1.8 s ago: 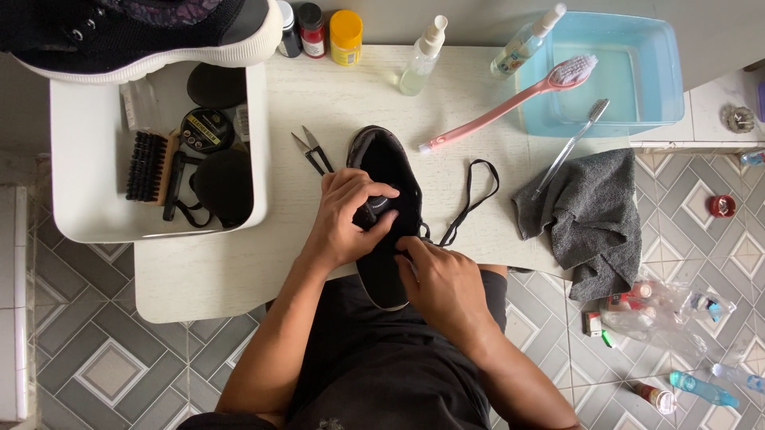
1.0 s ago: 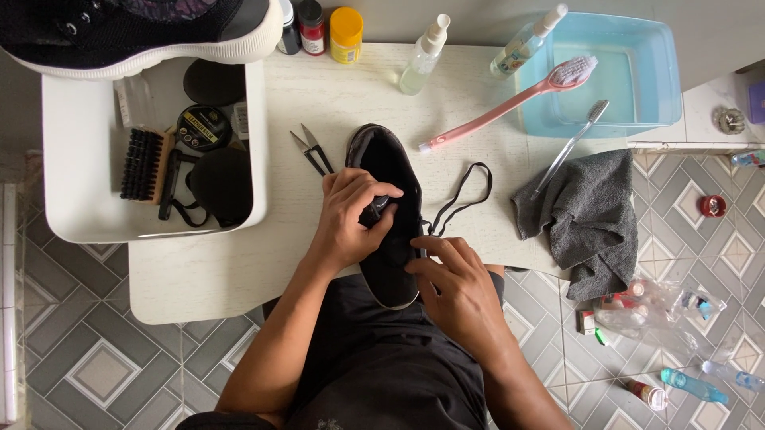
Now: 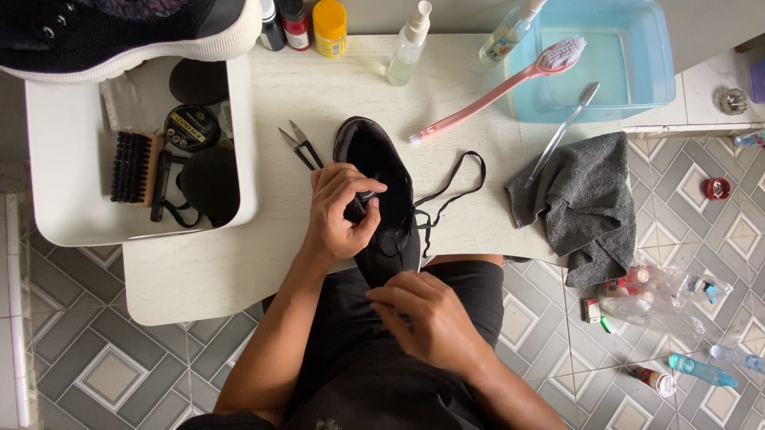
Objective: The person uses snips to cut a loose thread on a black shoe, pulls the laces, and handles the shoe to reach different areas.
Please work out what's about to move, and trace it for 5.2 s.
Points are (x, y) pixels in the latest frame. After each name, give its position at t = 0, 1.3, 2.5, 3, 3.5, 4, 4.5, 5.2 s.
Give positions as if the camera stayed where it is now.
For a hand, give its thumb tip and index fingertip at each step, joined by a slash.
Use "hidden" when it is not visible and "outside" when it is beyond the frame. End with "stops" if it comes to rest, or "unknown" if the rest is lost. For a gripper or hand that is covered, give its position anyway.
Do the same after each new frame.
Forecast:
black shoelace: (423, 222) (430, 206) (435, 215) (434, 227) (428, 229) (409, 287) (466, 306) (408, 245)
left hand: (373, 198)/(381, 191) (373, 197)/(385, 189) (372, 198)/(383, 191) (377, 199)/(386, 193) (380, 198)/(387, 192) (366, 186)/(371, 184) (370, 188)/(381, 185) (377, 181)/(387, 177)
right hand: (375, 301)/(370, 292) (404, 251)/(387, 230) (391, 245)/(379, 236) (367, 289)/(346, 291) (386, 268)/(391, 265) (429, 408)/(472, 406) (549, 386)/(569, 391) (391, 259)/(410, 264)

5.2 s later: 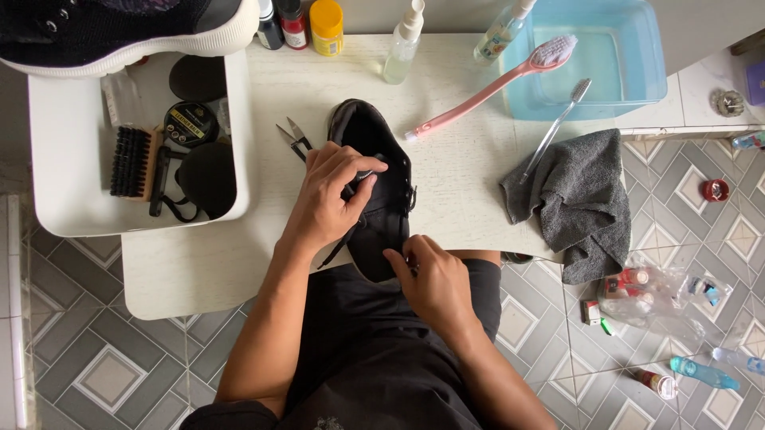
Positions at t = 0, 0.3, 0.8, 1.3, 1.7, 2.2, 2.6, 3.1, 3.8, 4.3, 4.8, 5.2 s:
plain black shoe: (374, 193) (370, 190) (381, 205) (383, 202) (390, 200) (376, 204) (384, 202) (381, 200) (388, 202) (381, 202) (354, 131) (344, 114)
black shoelace: (404, 239) (392, 237) (412, 305) (389, 291) (377, 301) (417, 276) (457, 306) (480, 249) (416, 248) (403, 244) (439, 253) (442, 181)
left hand: (373, 175)/(383, 170) (368, 171)/(379, 161) (383, 183)/(391, 173) (390, 190)/(393, 168) (432, 217)/(402, 173) (409, 221)/(392, 174) (407, 223)/(396, 176) (393, 212)/(381, 169) (399, 209)/(397, 169) (365, 191)/(370, 186) (338, 112)/(346, 92) (453, 188)/(477, 113)
right hand: (387, 253)/(406, 259) (375, 265)/(401, 290) (415, 344)/(452, 349) (385, 316)/(417, 325) (354, 343)/(375, 347) (433, 302)/(470, 316) (501, 351)/(530, 345) (513, 254)/(498, 278) (404, 256)/(405, 251) (392, 250)/(405, 263) (446, 248)/(444, 251) (523, 96)/(520, 97)

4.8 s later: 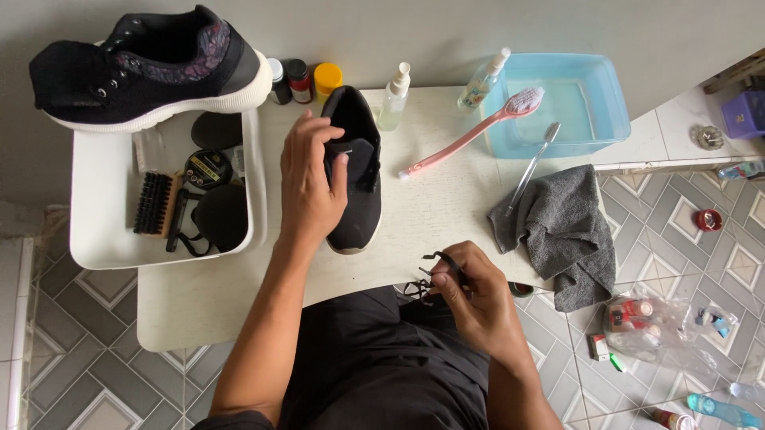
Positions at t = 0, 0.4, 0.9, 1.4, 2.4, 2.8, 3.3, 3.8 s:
plain black shoe: (353, 171) (343, 156) stops
black shoelace: (430, 277) (426, 210) (404, 184) (404, 202) (396, 205) (387, 202) (412, 198) (419, 212)
black-handled thread snips: (302, 182) (302, 182) (302, 182) (302, 182) (302, 182) (302, 182) (302, 182) (295, 160)
left hand: (338, 155)/(345, 138) (436, 215)/(453, 153) (392, 185)/(409, 177) (374, 195)/(388, 179) (401, 216)/(406, 206) (395, 195)/(403, 192) (413, 205)/(417, 201) (418, 217)/(422, 212)
right hand: (436, 272)/(435, 275) (487, 140)/(486, 140) (452, 187)/(460, 177) (491, 204)/(512, 189) (459, 200)/(481, 179) (456, 171)/(520, 148) (304, 189)/(305, 197) (301, 180)/(296, 180)

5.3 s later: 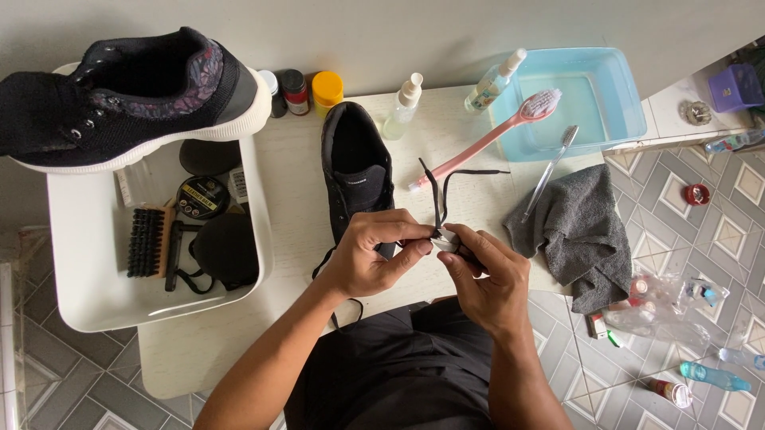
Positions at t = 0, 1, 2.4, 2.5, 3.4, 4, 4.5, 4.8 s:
black shoelace: (435, 229) (438, 229) (438, 237) (438, 239) (429, 249) stops
black-handled thread snips: (452, 242) (455, 243) (475, 255) (474, 260) (455, 262) stops
left hand: (430, 243)/(442, 237) (431, 245)/(442, 242) (435, 255)/(439, 232) (435, 252)/(438, 236) (425, 261)/(432, 244) stops
right hand: (442, 250)/(445, 226) (444, 250)/(447, 229) (436, 249)/(439, 251) (433, 253)/(437, 253) (437, 270)/(438, 240) (431, 270)/(434, 250) (431, 267)/(434, 252) (442, 267)/(440, 249)

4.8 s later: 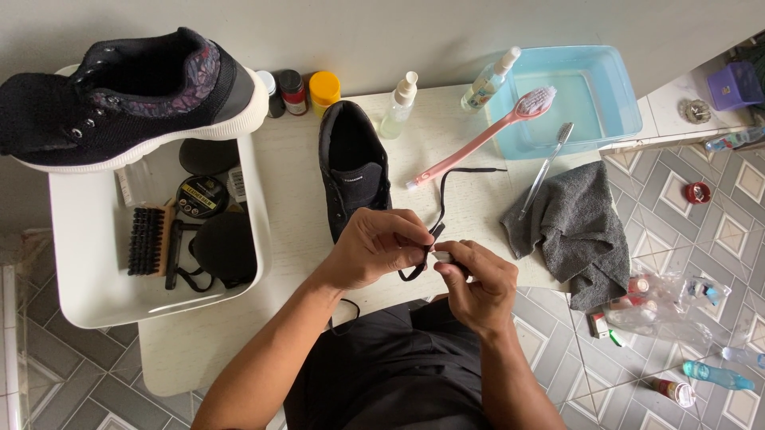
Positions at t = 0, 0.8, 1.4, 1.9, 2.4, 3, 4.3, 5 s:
black shoelace: (427, 250) (441, 259) (447, 259) (450, 258) (449, 257) (466, 265) (516, 355) (513, 348)
black-handled thread snips: (446, 258) (476, 254) (488, 252) (534, 252) (554, 251) (555, 264) (529, 362) (525, 354)
left hand: (424, 258)/(431, 243) (436, 274)/(437, 262) (442, 276)/(449, 248) (443, 271)/(446, 249) (440, 266)/(442, 252) (473, 268)/(480, 258) (515, 365)/(514, 369) (512, 357)/(510, 362)
right hand: (438, 263)/(437, 246) (449, 250)/(437, 253) (455, 246)/(453, 252) (510, 240)/(506, 244) (532, 234)/(529, 236) (521, 246)/(518, 249) (532, 380)/(537, 348) (518, 368)/(531, 343)

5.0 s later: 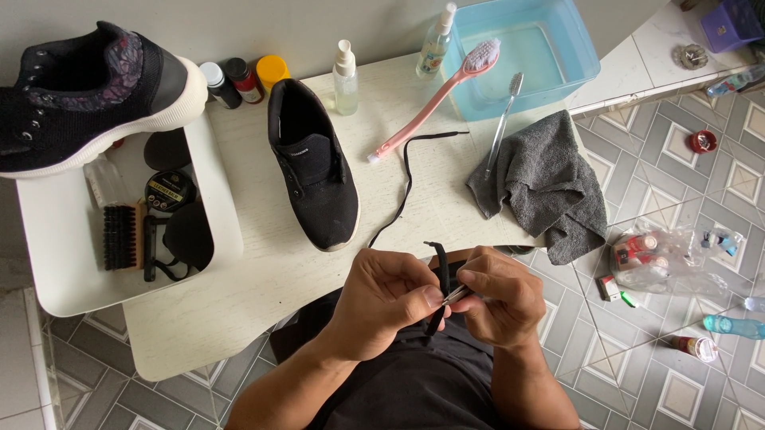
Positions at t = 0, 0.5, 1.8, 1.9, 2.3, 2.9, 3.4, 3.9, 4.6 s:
black shoelace: (443, 287) (440, 282) (414, 268) (409, 267) (411, 283) (400, 260) (411, 265) (415, 267) (419, 270)
black-handled thread snips: (460, 293) (465, 288) (500, 210) (502, 211) (532, 198) (459, 272) (474, 247) (497, 225) (531, 206)
left hand: (443, 295)/(441, 300) (440, 285)/(438, 289) (407, 291)/(408, 291) (401, 290)/(400, 290) (402, 308)/(395, 309) (405, 275)/(400, 277) (409, 283)/(406, 286) (409, 301)/(403, 303) (403, 309)/(402, 308)
right hand: (455, 307)/(466, 282) (465, 302)/(471, 274) (454, 199)/(461, 211) (458, 198)/(466, 212) (487, 183)/(497, 193) (409, 259)/(404, 252) (431, 228)/(430, 229) (455, 198)/(454, 198) (485, 172)/(490, 175)

